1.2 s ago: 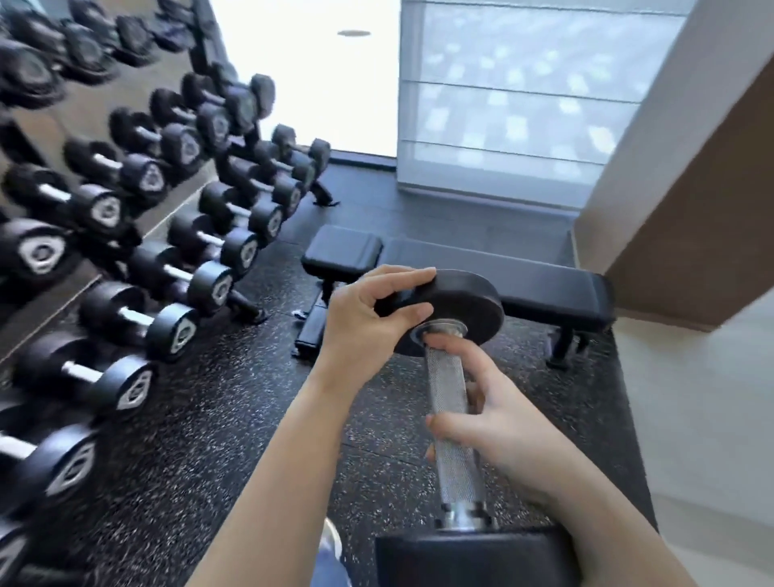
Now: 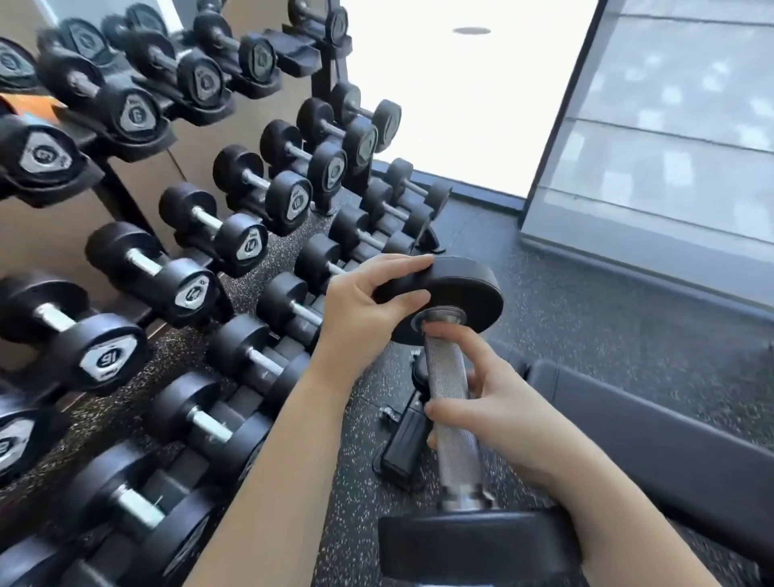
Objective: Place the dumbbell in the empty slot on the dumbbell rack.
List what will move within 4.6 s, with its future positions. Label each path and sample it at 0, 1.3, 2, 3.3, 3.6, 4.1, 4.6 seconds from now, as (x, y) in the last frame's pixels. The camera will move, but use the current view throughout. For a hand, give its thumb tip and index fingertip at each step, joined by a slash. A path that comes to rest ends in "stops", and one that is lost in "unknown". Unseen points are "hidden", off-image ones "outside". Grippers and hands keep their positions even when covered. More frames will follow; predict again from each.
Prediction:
small black 2 kg dumbbell: (452, 418) (295, 146) (325, 115) (378, 66) (370, 67) (393, 65) (438, 32)
left hand: (428, 297)/(434, 256) (291, 101)/(289, 75) (319, 81)/(318, 60) (367, 44)/(367, 24) (363, 44)/(363, 22) (386, 42)/(387, 23) (424, 12)/outside
right hand: (428, 410)/(412, 331) (288, 147)/(279, 108) (317, 120)/(310, 86) (370, 70)/(364, 47) (362, 71)/(358, 47) (384, 67)/(381, 43) (430, 34)/(423, 11)

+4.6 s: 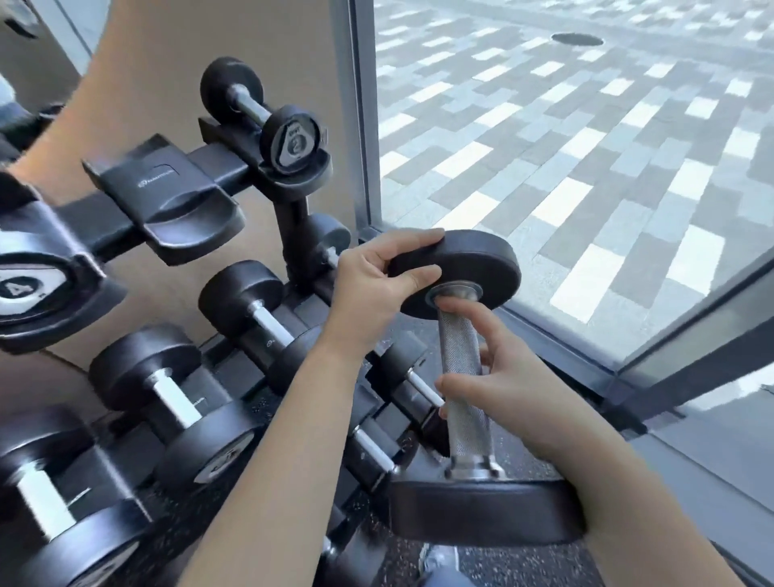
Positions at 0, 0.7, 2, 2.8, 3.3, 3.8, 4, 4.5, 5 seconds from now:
small black 2 kg dumbbell: (464, 382) (316, 302) (186, 186) (151, 154) (148, 161) (126, 141) (123, 138) (132, 142) (128, 141)
left hand: (435, 272)/(440, 227) (290, 235)/(280, 201) (151, 152)/(130, 120) (105, 121)/(82, 91) (102, 143)/(85, 117) (147, 173)/(140, 156) (163, 189)/(141, 161) (161, 193)/(150, 165) (157, 189)/(147, 164)
right hand: (436, 376)/(425, 294) (310, 322)/(279, 260) (185, 207)/(153, 167) (140, 168)/(115, 132) (132, 172)/(108, 143) (155, 158)/(137, 143) (172, 170)/(157, 152) (195, 177)/(176, 156) (189, 175)/(173, 152)

